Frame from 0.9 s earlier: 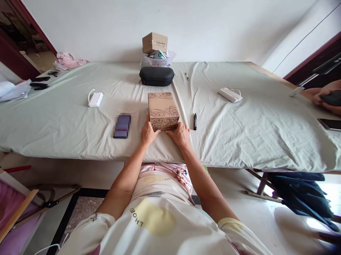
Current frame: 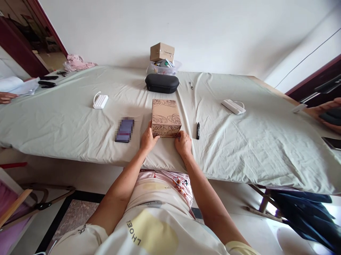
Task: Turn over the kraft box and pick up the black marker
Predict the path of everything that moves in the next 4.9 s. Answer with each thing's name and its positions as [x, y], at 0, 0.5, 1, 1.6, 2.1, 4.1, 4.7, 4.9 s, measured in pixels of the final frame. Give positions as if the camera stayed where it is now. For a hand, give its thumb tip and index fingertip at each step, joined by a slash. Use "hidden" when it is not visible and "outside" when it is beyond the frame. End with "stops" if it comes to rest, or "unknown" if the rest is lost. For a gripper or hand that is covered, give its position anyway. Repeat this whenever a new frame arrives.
left hand: [157, 136]/[151, 121] [160, 135]/[150, 120] [154, 129]/[143, 117] [155, 130]/[158, 125] [150, 128]/[146, 121] [179, 131]/[183, 121] [152, 125]/[149, 115] [150, 128]/[143, 115]
right hand: [178, 139]/[176, 135] [177, 135]/[183, 123] [164, 140]/[161, 131] [179, 122]/[178, 122] [185, 124]/[185, 122] [185, 128]/[183, 121] [182, 127]/[183, 119] [181, 127]/[186, 117]

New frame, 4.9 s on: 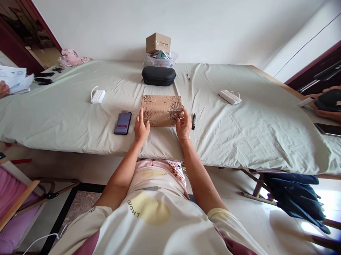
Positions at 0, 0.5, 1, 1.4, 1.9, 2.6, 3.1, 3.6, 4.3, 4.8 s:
left hand: [148, 120]/[140, 108] [145, 124]/[145, 122] [143, 117]/[140, 115] [146, 119]/[145, 112] [156, 125]/[159, 114] [147, 123]/[145, 111] [147, 125]/[140, 110] unknown
right hand: [178, 118]/[182, 108] [175, 124]/[176, 119] [180, 117]/[182, 113] [184, 116]/[181, 117] [163, 124]/[158, 116] [184, 116]/[184, 114] [177, 118]/[178, 118] [175, 121]/[179, 115] [185, 119]/[184, 116] [180, 117]/[178, 110]

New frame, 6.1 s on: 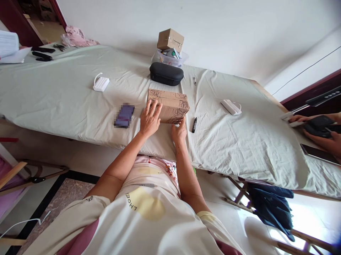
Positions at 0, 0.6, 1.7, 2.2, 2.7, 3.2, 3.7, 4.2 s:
black marker: [194, 125] [194, 125] [194, 125] [196, 121] [193, 124] [199, 122] [173, 123] [158, 124]
left hand: [158, 118]/[162, 104] [154, 113]/[150, 102] [155, 107]/[153, 98] [157, 106]/[157, 100] [157, 106]/[157, 101] [156, 110]/[157, 101] [152, 111]/[157, 100] [151, 110]/[157, 100]
right hand: [174, 125]/[181, 116] [173, 127]/[181, 118] [188, 120]/[190, 117] [189, 124]/[190, 120] [188, 124]/[190, 122] [200, 122]/[198, 118] [172, 123]/[172, 118] [158, 124]/[157, 122]

